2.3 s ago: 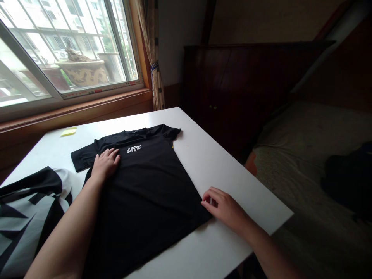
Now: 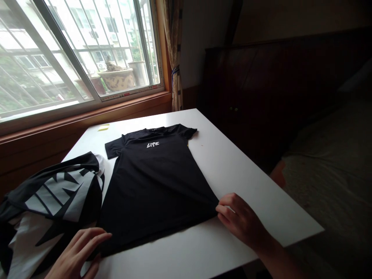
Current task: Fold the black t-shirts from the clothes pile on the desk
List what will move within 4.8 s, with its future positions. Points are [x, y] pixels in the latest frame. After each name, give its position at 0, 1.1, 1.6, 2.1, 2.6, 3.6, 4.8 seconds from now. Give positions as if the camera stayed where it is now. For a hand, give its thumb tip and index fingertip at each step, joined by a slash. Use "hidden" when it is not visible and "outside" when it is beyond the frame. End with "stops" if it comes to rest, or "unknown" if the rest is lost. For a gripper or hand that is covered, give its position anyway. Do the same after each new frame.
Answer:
left hand: [102, 249]/[113, 232] [202, 174]/[198, 177] [205, 174]/[201, 176] [206, 171]/[202, 173] [206, 176]/[207, 176] [208, 196]/[215, 185] [211, 186]/[216, 185]
right hand: [223, 208]/[218, 211] [223, 211]/[218, 218] [224, 212]/[218, 218] [224, 210]/[217, 216] [226, 209]/[219, 212] [235, 214]/[228, 216] [238, 207]/[234, 206]

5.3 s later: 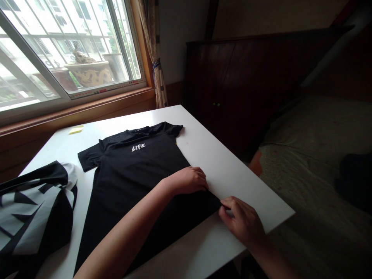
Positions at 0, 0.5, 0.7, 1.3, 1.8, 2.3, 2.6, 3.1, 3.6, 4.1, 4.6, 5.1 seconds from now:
left hand: [207, 190]/[209, 192] [208, 186]/[207, 188] [209, 187]/[207, 189] [204, 182]/[202, 181] [195, 170]/[193, 158] [186, 164]/[190, 159] [188, 166]/[190, 157] [194, 175]/[197, 174] [193, 182]/[201, 175] [196, 183]/[202, 174] [197, 186]/[204, 180] [200, 190]/[207, 180]
right hand: [224, 205]/[220, 205] [225, 208]/[221, 209] [220, 198]/[218, 199] [217, 197]/[218, 205] [220, 202]/[225, 208] [221, 205]/[227, 210] [223, 206]/[225, 207] [224, 206]/[221, 209] [213, 186]/[208, 187] [209, 181]/[208, 184] [211, 180]/[210, 182] [213, 182]/[213, 185]

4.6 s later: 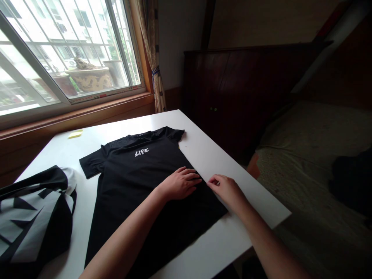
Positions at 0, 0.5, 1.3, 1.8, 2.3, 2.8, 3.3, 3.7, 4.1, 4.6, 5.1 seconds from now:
left hand: [197, 189]/[203, 182] [200, 193]/[206, 182] [201, 191]/[207, 183] [209, 201]/[217, 194] [213, 195]/[212, 194] [207, 183]/[202, 184] [200, 176]/[197, 178] [201, 173]/[200, 174] [202, 170]/[202, 173] [202, 171]/[203, 174] [198, 171]/[198, 167]
right hand: [210, 183]/[210, 185] [213, 185]/[212, 187] [221, 196]/[223, 200] [226, 199]/[228, 203] [228, 208]/[229, 212] [230, 209]/[230, 214] [231, 210]/[232, 215] [230, 210]/[232, 215] [225, 197]/[224, 199] [210, 185]/[207, 186] [211, 188]/[216, 199]

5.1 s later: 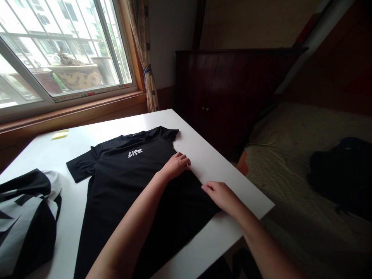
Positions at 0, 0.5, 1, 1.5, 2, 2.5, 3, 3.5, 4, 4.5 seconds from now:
left hand: [191, 169]/[190, 165] [181, 160]/[178, 155] [182, 171]/[186, 160] [184, 172]/[185, 164] [190, 181]/[193, 172] [206, 208]/[215, 201] [208, 208]/[217, 200] [209, 209]/[217, 198] [209, 212]/[216, 201] [209, 212]/[216, 199]
right hand: [203, 185]/[207, 195] [205, 189]/[209, 197] [207, 191]/[214, 199] [217, 206]/[218, 209] [220, 204]/[223, 206] [225, 205]/[227, 207] [228, 214]/[223, 209] [229, 208]/[229, 213] [230, 209]/[234, 220] [228, 212]/[231, 219]

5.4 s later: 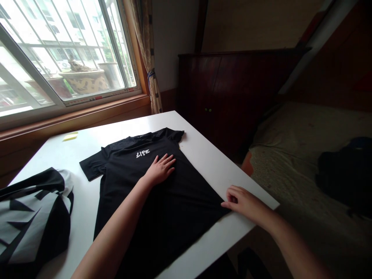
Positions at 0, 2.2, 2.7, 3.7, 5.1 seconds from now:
black t-shirt with small white LIFE print: [151, 191] [150, 195] [151, 196] [152, 209] [153, 206]
right hand: [224, 202]/[232, 205] [186, 188]/[179, 173] [186, 190]/[179, 174] [201, 226]/[194, 201] [178, 147]/[175, 142]

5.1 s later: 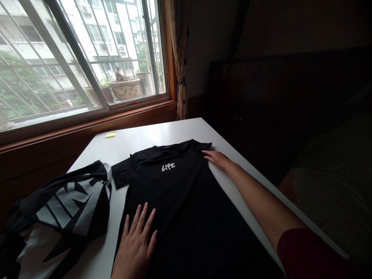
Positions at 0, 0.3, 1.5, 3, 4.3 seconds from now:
black t-shirt with small white LIFE print: [177, 213] [177, 213] [177, 210] [182, 234] [183, 239]
left hand: [154, 231]/[156, 210] [169, 229]/[176, 210] [254, 239]/[254, 213] [158, 199]/[157, 186] [144, 171]/[146, 165]
right hand: [205, 157]/[202, 151] [206, 161]/[203, 152] [208, 161]/[204, 152] [199, 186]/[196, 174] [194, 165]/[188, 160]

